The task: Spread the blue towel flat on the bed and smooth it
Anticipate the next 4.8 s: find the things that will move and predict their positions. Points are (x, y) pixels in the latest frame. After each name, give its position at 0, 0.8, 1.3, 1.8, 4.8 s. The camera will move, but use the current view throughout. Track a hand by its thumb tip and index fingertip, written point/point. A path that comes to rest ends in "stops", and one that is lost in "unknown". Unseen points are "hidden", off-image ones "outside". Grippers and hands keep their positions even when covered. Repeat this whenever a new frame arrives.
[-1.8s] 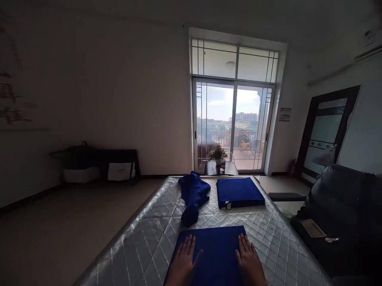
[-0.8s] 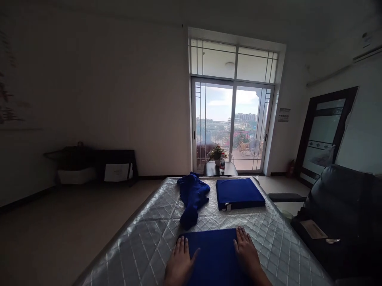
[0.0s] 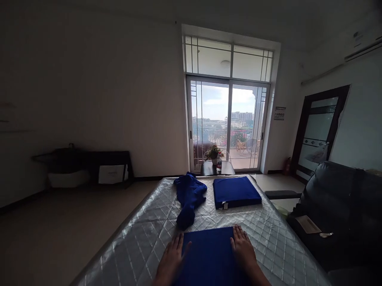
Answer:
left hand: (179, 252)/(194, 240) (220, 243)/(215, 231) (187, 250)/(195, 237) unknown
right hand: (232, 239)/(233, 226) (233, 245)/(235, 232) (233, 244)/(235, 231) (231, 235)/(233, 224) (230, 219)/(225, 218)

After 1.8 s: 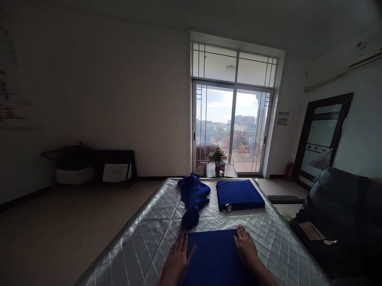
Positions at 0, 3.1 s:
right hand: (235, 238)/(237, 227) (234, 221)/(230, 221)

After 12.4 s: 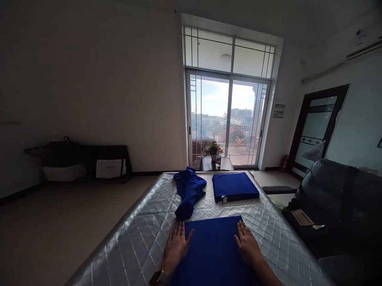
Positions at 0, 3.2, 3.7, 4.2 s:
right hand: (235, 235)/(237, 223) outside/(247, 270) (247, 284)/(244, 262) (243, 275)/(241, 254)

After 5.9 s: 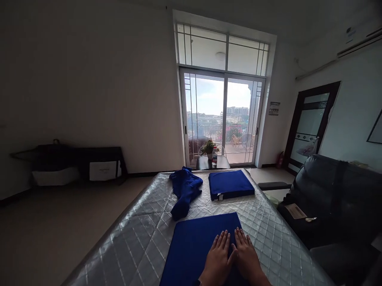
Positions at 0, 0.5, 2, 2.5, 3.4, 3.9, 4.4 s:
left hand: (235, 250)/(232, 235) (183, 255)/(181, 240) (237, 232)/(232, 220) unknown
right hand: (233, 246)/(232, 232) (232, 245)/(234, 231) (230, 227)/(230, 216) (228, 225)/(229, 215) (228, 226)/(230, 215) (231, 233)/(231, 222) (233, 253)/(236, 236)

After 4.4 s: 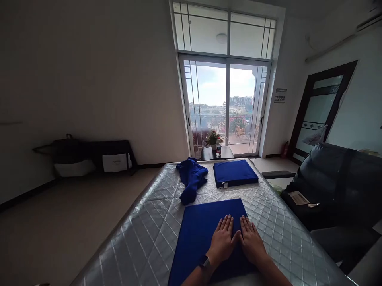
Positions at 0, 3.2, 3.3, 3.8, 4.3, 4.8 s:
blue towel: (209, 238) hidden hidden hidden (235, 146) (235, 167)

